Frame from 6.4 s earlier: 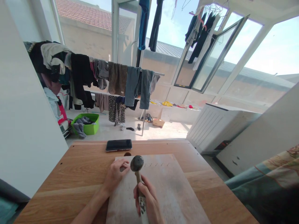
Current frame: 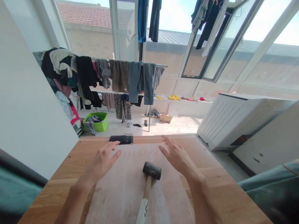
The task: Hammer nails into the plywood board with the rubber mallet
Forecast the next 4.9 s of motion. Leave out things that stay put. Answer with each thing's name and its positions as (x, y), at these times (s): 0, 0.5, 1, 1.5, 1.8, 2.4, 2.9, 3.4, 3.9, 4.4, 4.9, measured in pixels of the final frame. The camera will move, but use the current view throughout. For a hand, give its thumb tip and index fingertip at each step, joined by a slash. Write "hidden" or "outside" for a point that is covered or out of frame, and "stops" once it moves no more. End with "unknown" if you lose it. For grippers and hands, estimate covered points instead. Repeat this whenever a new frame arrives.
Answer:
bunch of steel nails: hidden hidden hidden hidden hidden hidden hidden (135, 151) (131, 160) (133, 155) (133, 159)
left hand: (119, 151)/(119, 144) (120, 151)/(123, 144) (119, 153)/(125, 152) (122, 153)/(127, 150) (125, 153)/(129, 151) (128, 153)/(132, 153) (132, 152)/(135, 151) (134, 153)/(137, 152) (129, 164)/(131, 163) (126, 161)/(127, 162) (126, 161)/(126, 162)
right hand: (161, 146)/(161, 138) (156, 145)/(154, 137) (159, 152)/(152, 149) (153, 152)/(148, 151) (150, 150)/(146, 151) (143, 151)/(140, 153) (140, 152)/(138, 154) (139, 151)/(136, 154) (136, 160)/(134, 162) (139, 154)/(137, 158) (138, 159)/(135, 160)

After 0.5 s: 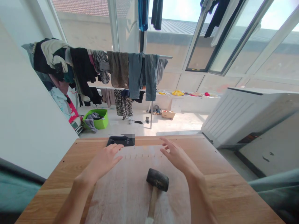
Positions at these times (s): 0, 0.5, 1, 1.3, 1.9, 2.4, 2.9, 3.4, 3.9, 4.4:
bunch of steel nails: hidden hidden hidden hidden hidden hidden (137, 156) (133, 167) (136, 159) (135, 164)
left hand: (121, 156)/(124, 147) (120, 157)/(126, 155) (123, 156)/(128, 154) (126, 157)/(130, 154) (130, 157)/(134, 156) (134, 156)/(137, 155) (137, 157)/(140, 156) (131, 172)/(132, 170) (127, 167)/(129, 168) (127, 167)/(127, 168)
right hand: (162, 148)/(159, 139) (165, 155)/(156, 151) (158, 156)/(152, 154) (154, 154)/(149, 154) (146, 154)/(143, 158) (143, 155)/(141, 158) (141, 155)/(139, 158) (139, 167)/(137, 169) (141, 158)/(139, 162) (141, 163)/(138, 165)

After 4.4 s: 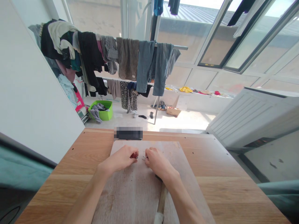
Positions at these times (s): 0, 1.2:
bunch of steel nails: (144, 159) (137, 170)
left hand: (136, 161)/(136, 162) (139, 154)/(138, 155)
right hand: (149, 158)/(146, 159) (149, 160)/(145, 149)

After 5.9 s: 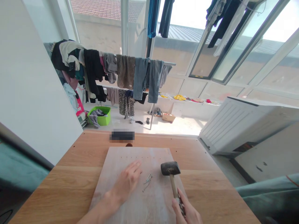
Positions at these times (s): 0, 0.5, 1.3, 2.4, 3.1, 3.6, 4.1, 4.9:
rubber mallet: (173, 180) (174, 183) (169, 177) (174, 177) (174, 163) (173, 164) (170, 165) (174, 166)
left hand: (138, 175)/(144, 174) (152, 180)/(159, 180) (155, 188)/(159, 188) (161, 157)/(164, 158) (160, 159)/(164, 155) (160, 158)/(163, 154) (160, 159)/(164, 155) (154, 155)/(159, 154)
right hand: (174, 197)/(173, 190) (173, 198)/(175, 188) (166, 192)/(167, 184) (171, 186)/(168, 184) (171, 171)/(170, 167) (173, 174)/(169, 168) (170, 175)/(168, 167) (172, 172)/(169, 170)

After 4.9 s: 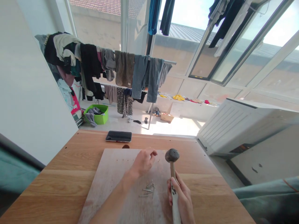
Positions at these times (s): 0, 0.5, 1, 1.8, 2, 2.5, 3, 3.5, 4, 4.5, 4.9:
rubber mallet: (173, 170) (172, 170) (175, 171) (168, 169) (165, 169) (161, 171) (164, 169) (166, 169) (166, 169) (166, 168) (163, 166)
left hand: (152, 157)/(157, 156) (145, 185)/(149, 187) (151, 166)/(152, 163) (151, 160)/(154, 159) (151, 160)/(154, 160) (151, 161)/(155, 157) (152, 162)/(154, 155) (153, 190)/(157, 185) (145, 158)/(147, 157) (145, 160)/(146, 159) (145, 161)/(147, 157)
right hand: (171, 176)/(167, 174) (171, 177)/(167, 178) (174, 177)/(170, 178) (170, 182)/(164, 172) (166, 182)/(162, 171) (163, 182)/(159, 170) (164, 180)/(160, 171) (166, 179)/(161, 174) (165, 178)/(160, 173) (165, 179)/(163, 169) (162, 177)/(158, 167)

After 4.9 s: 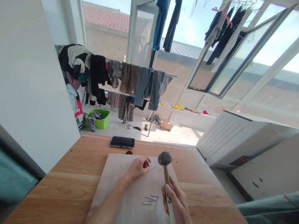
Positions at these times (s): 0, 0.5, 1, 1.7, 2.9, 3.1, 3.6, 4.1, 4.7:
rubber mallet: (166, 174) (157, 176) (165, 177) (169, 177) (162, 170) (154, 170) (151, 173) (159, 171) (160, 171)
left hand: (148, 169)/(150, 165) (147, 169)/(152, 162) (151, 167)/(150, 161) (156, 205)/(157, 197) (142, 166)/(143, 167) (141, 167)/(144, 165) (142, 168)/(146, 162) (143, 171)/(145, 164) (140, 192)/(141, 190)
right hand: (166, 184)/(162, 175) (158, 187)/(152, 180) (164, 186)/(159, 184) (168, 185)/(163, 179) (161, 181)/(158, 170) (153, 180)/(148, 173) (151, 184)/(147, 175) (158, 181)/(154, 174) (160, 180)/(154, 176)

